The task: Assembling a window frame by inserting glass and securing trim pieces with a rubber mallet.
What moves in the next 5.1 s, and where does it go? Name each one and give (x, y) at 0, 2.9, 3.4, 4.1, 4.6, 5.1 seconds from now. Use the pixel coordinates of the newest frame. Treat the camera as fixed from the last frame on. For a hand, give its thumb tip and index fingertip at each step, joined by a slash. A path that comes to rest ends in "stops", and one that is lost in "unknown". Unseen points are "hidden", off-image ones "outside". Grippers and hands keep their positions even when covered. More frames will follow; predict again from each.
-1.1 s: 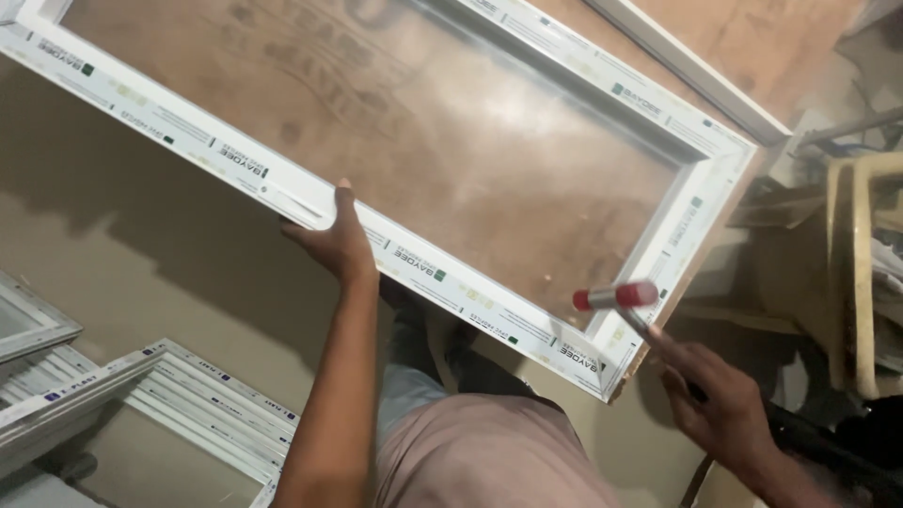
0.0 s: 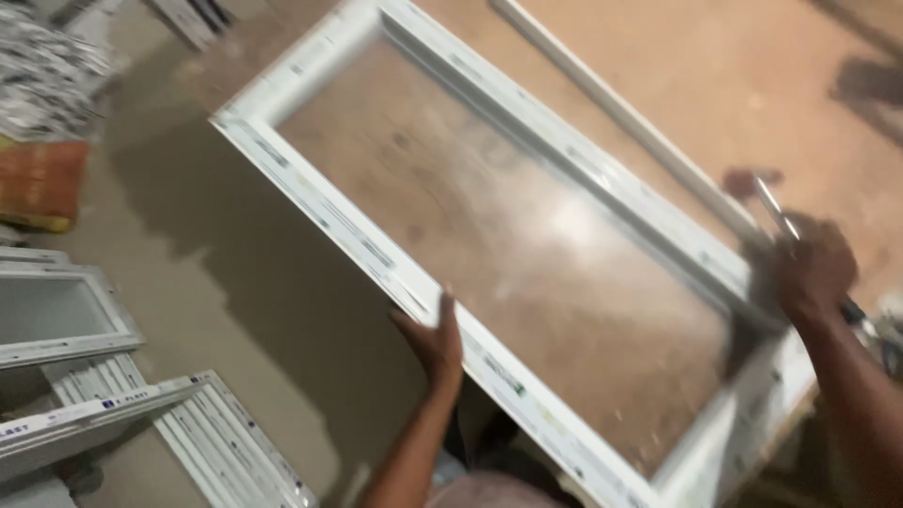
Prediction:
white window frame with glass pane: (519, 254) (553, 195) (554, 204) (533, 165) stops
red-headed mallet with black grip: (800, 247) (789, 180) stops
long white trim strip: (628, 116) (628, 116) (628, 116) (656, 102) (748, 68) outside
left hand: (447, 292)/(386, 309) (652, 176)/(672, 134) (651, 194)/(668, 153) (692, 127)/(715, 113) (705, 56)/(715, 56) (487, 14)/(470, 19)

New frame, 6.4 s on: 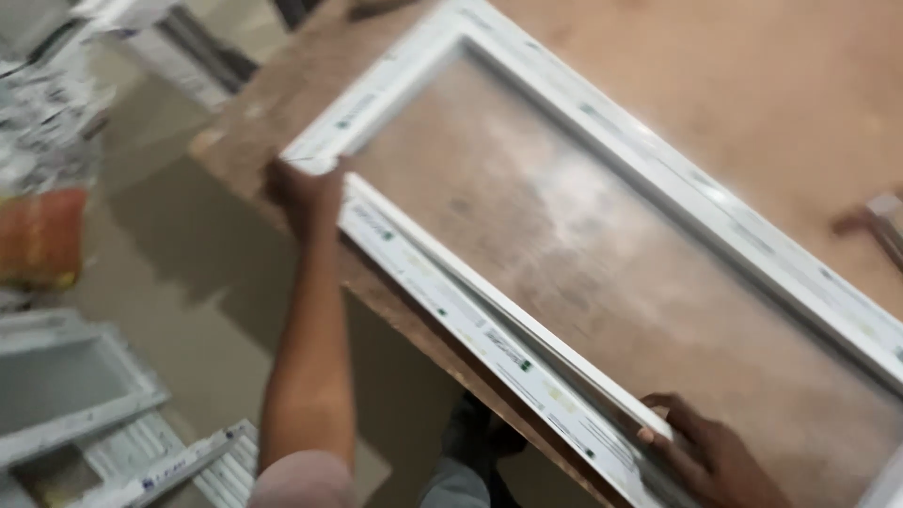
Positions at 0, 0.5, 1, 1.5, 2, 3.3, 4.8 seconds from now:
white window frame with glass pane: (621, 296) (621, 296) (621, 296) (621, 296) (621, 296) (621, 296) (514, 233)
red-headed mallet with black grip: (886, 233) (886, 233) (886, 233) (886, 233) hidden outside (409, 178)
long white trim strip: (543, 336) (537, 348) (529, 344) (529, 341) (511, 288) (480, 292) (486, 289)
right hand: (651, 425)/(646, 403) (679, 474)/(719, 478) (684, 485)/(718, 503) (792, 461)/(834, 442) (881, 248)/(870, 255) outside (359, 178)/(368, 142)

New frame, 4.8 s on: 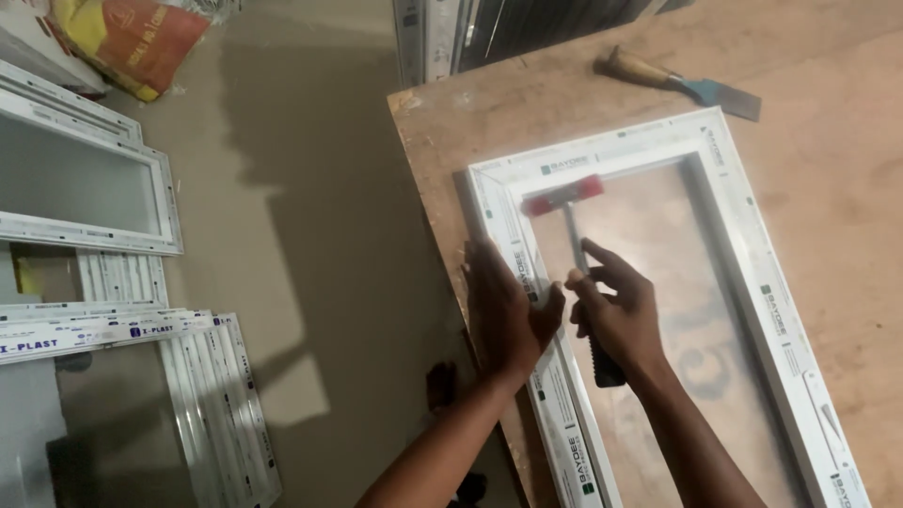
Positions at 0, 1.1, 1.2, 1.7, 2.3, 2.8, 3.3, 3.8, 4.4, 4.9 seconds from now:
white window frame with glass pane: (677, 395) (683, 389) (685, 388) (689, 382) (685, 377) (688, 368) stops
red-headed mallet with black grip: (586, 279) (570, 239) (558, 233) (587, 215) (626, 271) (589, 272) (583, 266) (584, 235) (577, 229) (560, 237)
left hand: (558, 284)/(481, 240) (558, 277)/(483, 235) (556, 277)/(484, 235) (561, 276)/(487, 233) (539, 235)/(465, 187) (545, 240)/(467, 184) (542, 237)/(466, 187) (538, 231)/(466, 178) (530, 232)/(465, 182) (541, 232)/(464, 178)
right hand: (571, 277)/(585, 241) (561, 266)/(562, 222) (562, 266)/(553, 220) (577, 250)/(583, 198) (620, 265)/(629, 234) (579, 270)/(584, 236) (573, 268)/(584, 232) (574, 274)/(590, 220) (574, 267)/(574, 217) (573, 279)/(560, 230)

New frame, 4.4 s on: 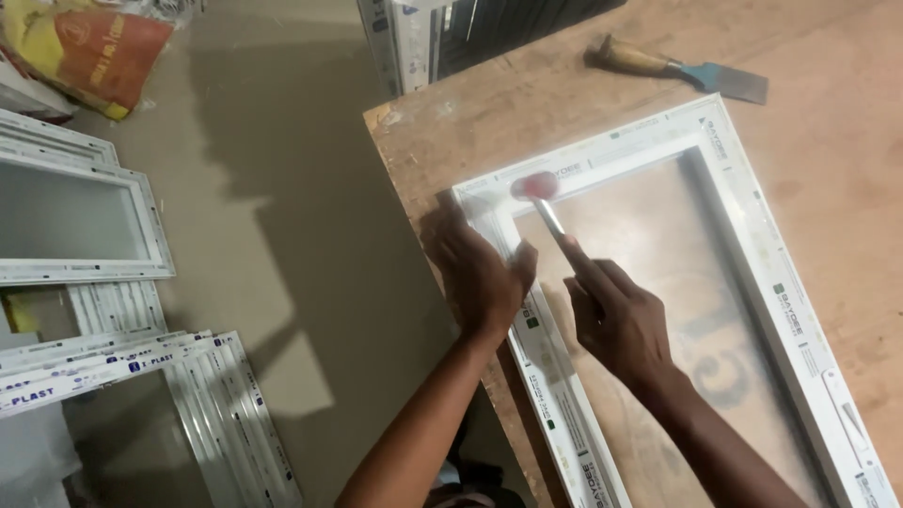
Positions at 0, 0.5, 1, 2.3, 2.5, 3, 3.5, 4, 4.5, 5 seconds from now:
white window frame with glass pane: (698, 388) (706, 383) (686, 377) (677, 374) (669, 376) (660, 361) (667, 356) (675, 358) (660, 346) (662, 350)
red-headed mallet with black grip: (571, 251) (556, 256) (596, 260) (702, 476) (733, 495) outside outside outside outside outside
left hand: (524, 246)/(451, 203) (535, 246)/(449, 200) (530, 240)/(455, 201) (568, 417)/(525, 383) (599, 469)/(542, 421) (587, 475)/(535, 426) (598, 505)/(540, 456) outside outside outside
right hand: (572, 284)/(568, 233) (573, 294)/(554, 244) (590, 295)/(595, 244) (695, 483)/(691, 428) (728, 500)/(727, 447) outside outside outside outside outside

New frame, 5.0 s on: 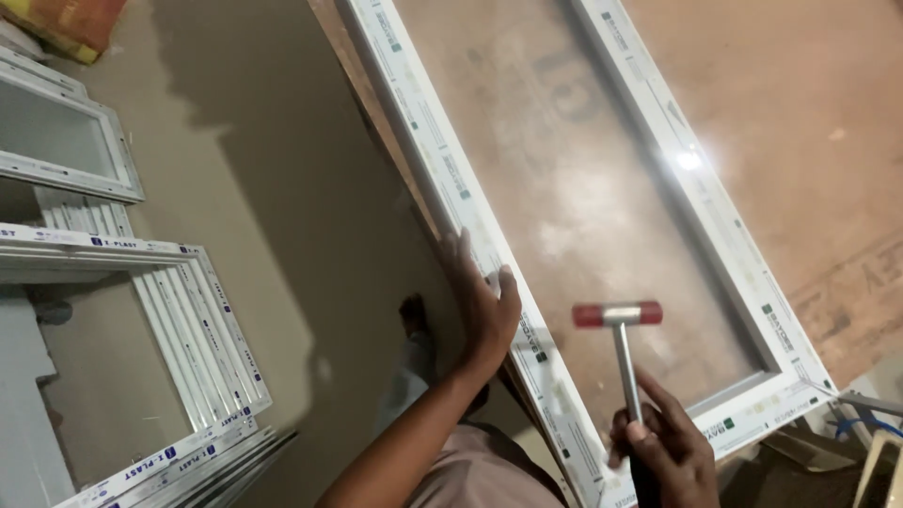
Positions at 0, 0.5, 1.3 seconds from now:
white window frame with glass pane: (571, 169) (594, 206) (594, 206)
red-headed mallet with black grip: (634, 409) (596, 145) outside
left hand: (496, 270)/(458, 231) (457, 95)/(504, 105) outside
right hand: (631, 429)/(636, 376) (599, 161)/(579, 123) outside

